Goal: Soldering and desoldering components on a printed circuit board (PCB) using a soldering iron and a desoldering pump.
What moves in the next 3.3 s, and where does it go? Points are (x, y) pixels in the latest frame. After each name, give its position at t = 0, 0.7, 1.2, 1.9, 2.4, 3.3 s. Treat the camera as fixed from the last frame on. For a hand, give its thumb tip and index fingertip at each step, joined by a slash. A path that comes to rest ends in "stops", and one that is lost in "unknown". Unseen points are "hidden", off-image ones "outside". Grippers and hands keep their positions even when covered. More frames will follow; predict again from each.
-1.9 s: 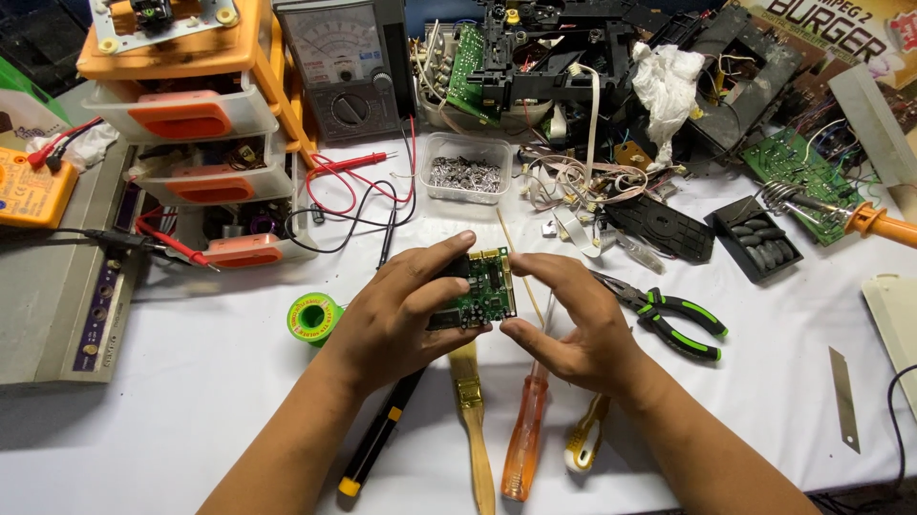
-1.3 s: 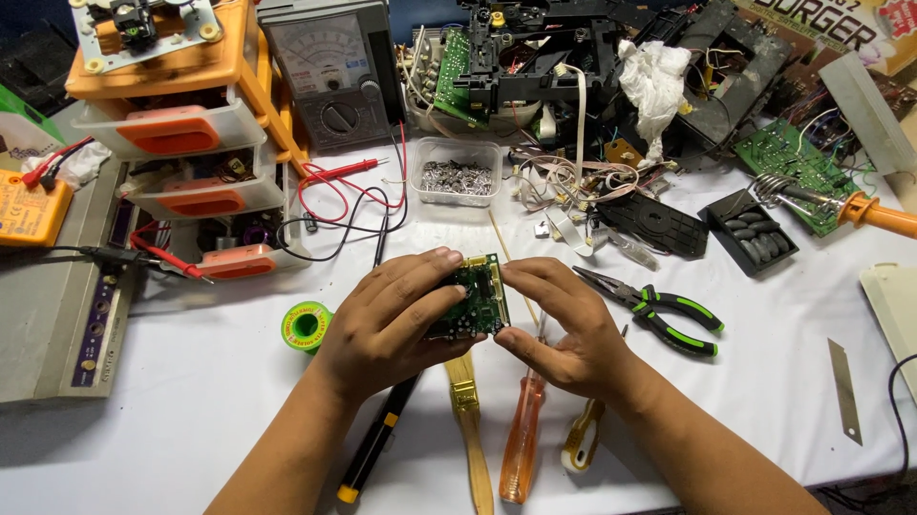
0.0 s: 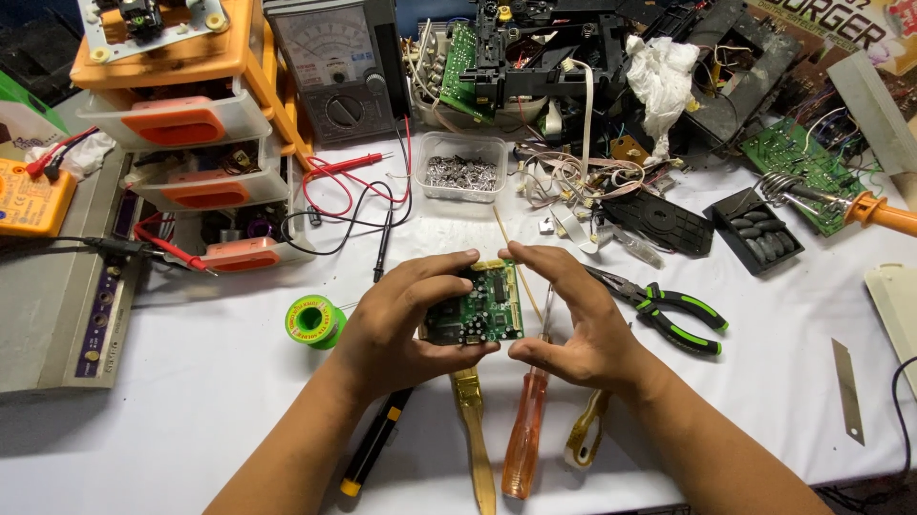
small green circuit board: (476, 303) (477, 289) (470, 284) (468, 289) (422, 242) (445, 249)
left hand: (496, 336)/(479, 285) (492, 325)/(462, 244) (487, 322)/(457, 246) (464, 324)/(466, 257) (426, 275)/(411, 204) (442, 286)/(448, 250)
right hand: (508, 350)/(514, 246) (510, 337)/(523, 239) (507, 330)/(512, 233) (500, 325)/(508, 250) (525, 278)/(532, 222) (511, 283)/(511, 255)

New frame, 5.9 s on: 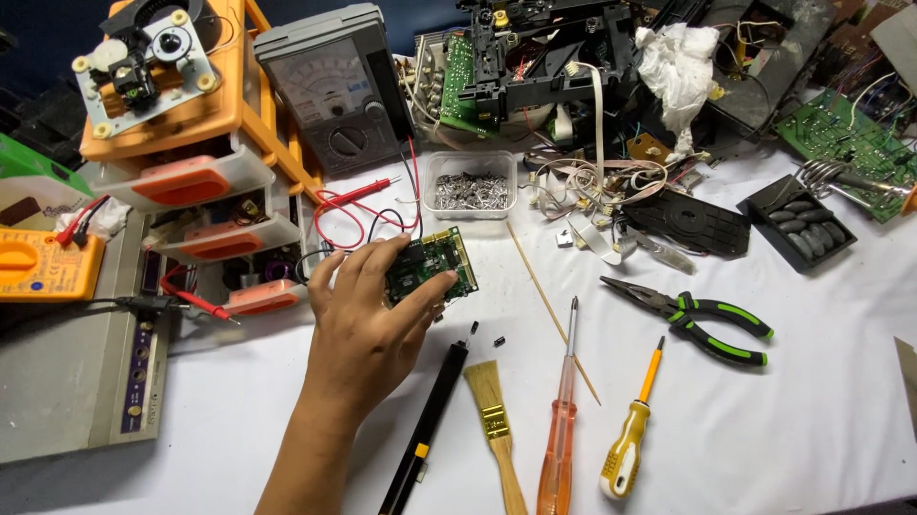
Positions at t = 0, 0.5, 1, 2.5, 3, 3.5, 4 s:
small green circuit board: (430, 267) (432, 270) (433, 272) (466, 290) (472, 296) (488, 299) (483, 322)
left hand: (431, 299)/(450, 278) (432, 299)/(451, 280) (433, 303)/(452, 283) (469, 327)/(470, 306) (476, 338)/(480, 297) (474, 341)/(479, 287) (447, 303)/(487, 287)

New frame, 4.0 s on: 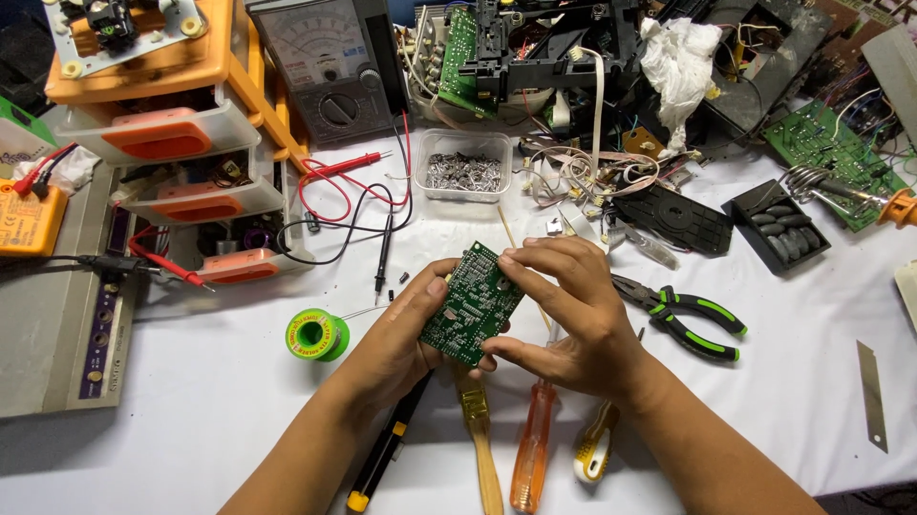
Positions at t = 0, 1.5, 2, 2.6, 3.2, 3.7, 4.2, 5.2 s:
small green circuit board: (471, 303) (487, 272) stops
orange soldering iron: (900, 209) (900, 209) (900, 209) (900, 209) outside outside (724, 223) (614, 279)
green spool of solder wire: (317, 336) (317, 336) hidden hidden hidden hidden hidden (331, 280)
left hand: (438, 280)/(479, 267) (305, 259)/(310, 231) (394, 315)/(389, 285) (368, 323)/(363, 313) (359, 319)/(364, 320) (380, 305)/(381, 301) (387, 260)/(384, 263) (438, 265)/(422, 270)
right hand: (481, 341)/(499, 260) (496, 320)/(481, 229) (566, 306)/(569, 222) outside outside outside (677, 211)/(692, 187) (596, 282)/(605, 270)

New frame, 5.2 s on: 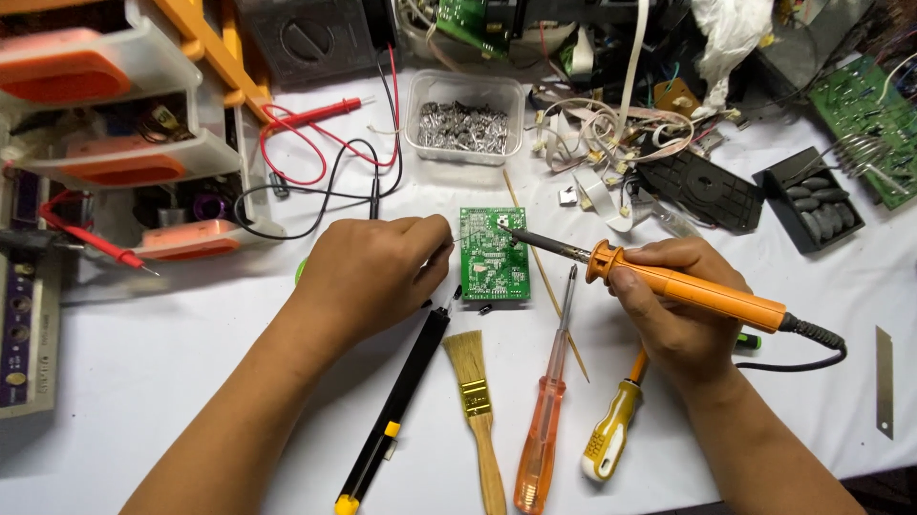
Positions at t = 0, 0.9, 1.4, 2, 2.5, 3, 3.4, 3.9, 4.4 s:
orange soldering iron: (662, 280) (638, 290) (635, 290) (634, 292) (633, 293) (632, 295) (636, 298) (629, 298) (628, 302)
left hand: (434, 246)/(416, 253) (438, 248)/(433, 250) (438, 252)/(435, 254) stops
right hand: (623, 271)/(633, 256) (599, 280)/(615, 265) (598, 279)/(611, 264) (598, 280)/(613, 265) (595, 283)/(610, 267) stops

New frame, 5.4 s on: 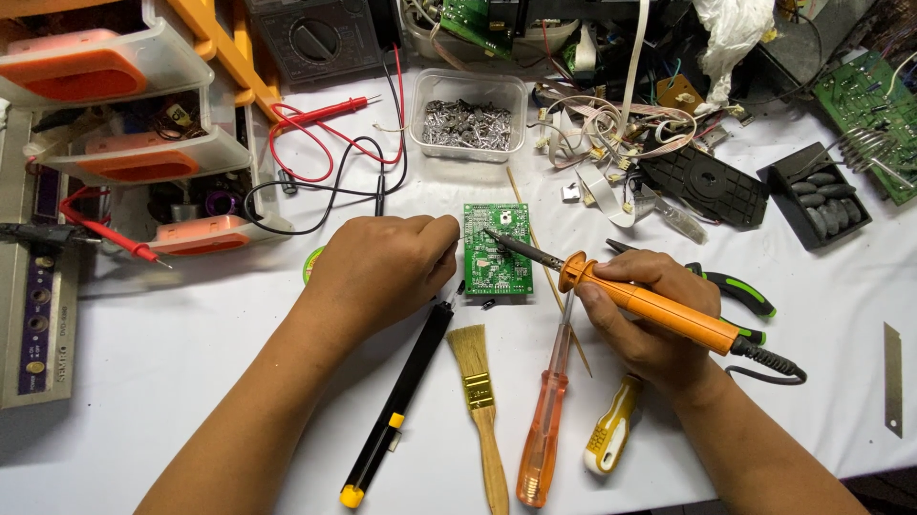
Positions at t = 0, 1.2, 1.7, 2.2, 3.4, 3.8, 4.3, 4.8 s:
orange soldering iron: (628, 296) (630, 296) (629, 289) (629, 291) (662, 283) stops
black and yellow desoldering pump: (400, 402) (400, 402) (400, 402) (400, 402) (263, 207) (303, 62) outside outside
green spool of solder wire: (311, 267) (297, 270) (330, 285) stops
left hand: (442, 241)/(435, 252) (418, 223)/(415, 226) (336, 206)/(338, 171) (417, 366)/(402, 321) (253, 197)/(251, 135) (325, 57)/outside outside outside
right hand: (590, 282)/(606, 270) (591, 283)/(607, 269) (587, 280)/(604, 264) (585, 283)/(601, 267) (618, 270)/(633, 257) stops

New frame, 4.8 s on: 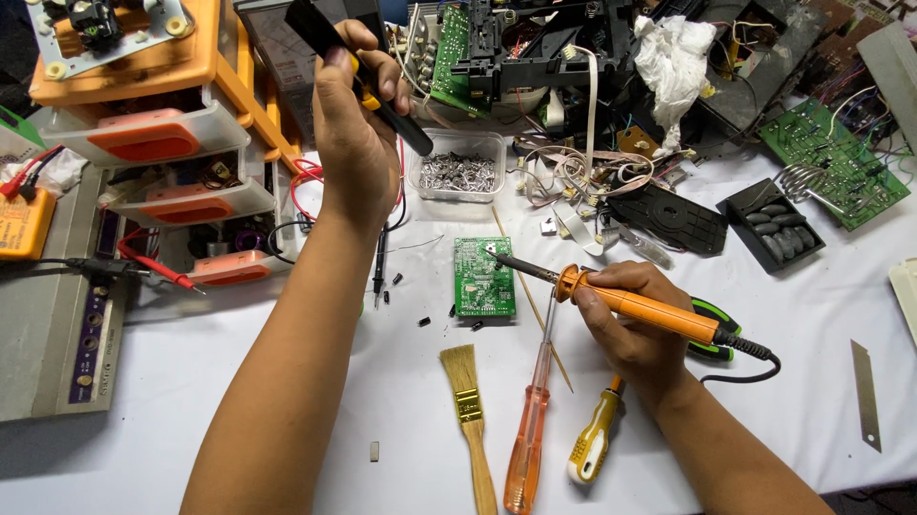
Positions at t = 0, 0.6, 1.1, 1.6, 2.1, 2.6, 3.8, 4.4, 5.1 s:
orange soldering iron: (623, 302) (620, 299) (610, 295) stops
black and yellow desoldering pump: (358, 79) (349, 95) (380, 209) (391, 224) stops
left hand: (339, 58)/(370, 48) (374, 108)/(364, 70) (406, 230)/(395, 187) (414, 245)/(402, 200) stops
right hand: (585, 291)/(595, 278) (583, 288)/(596, 277) (578, 285)/(588, 276) (575, 281)/(585, 275) stops

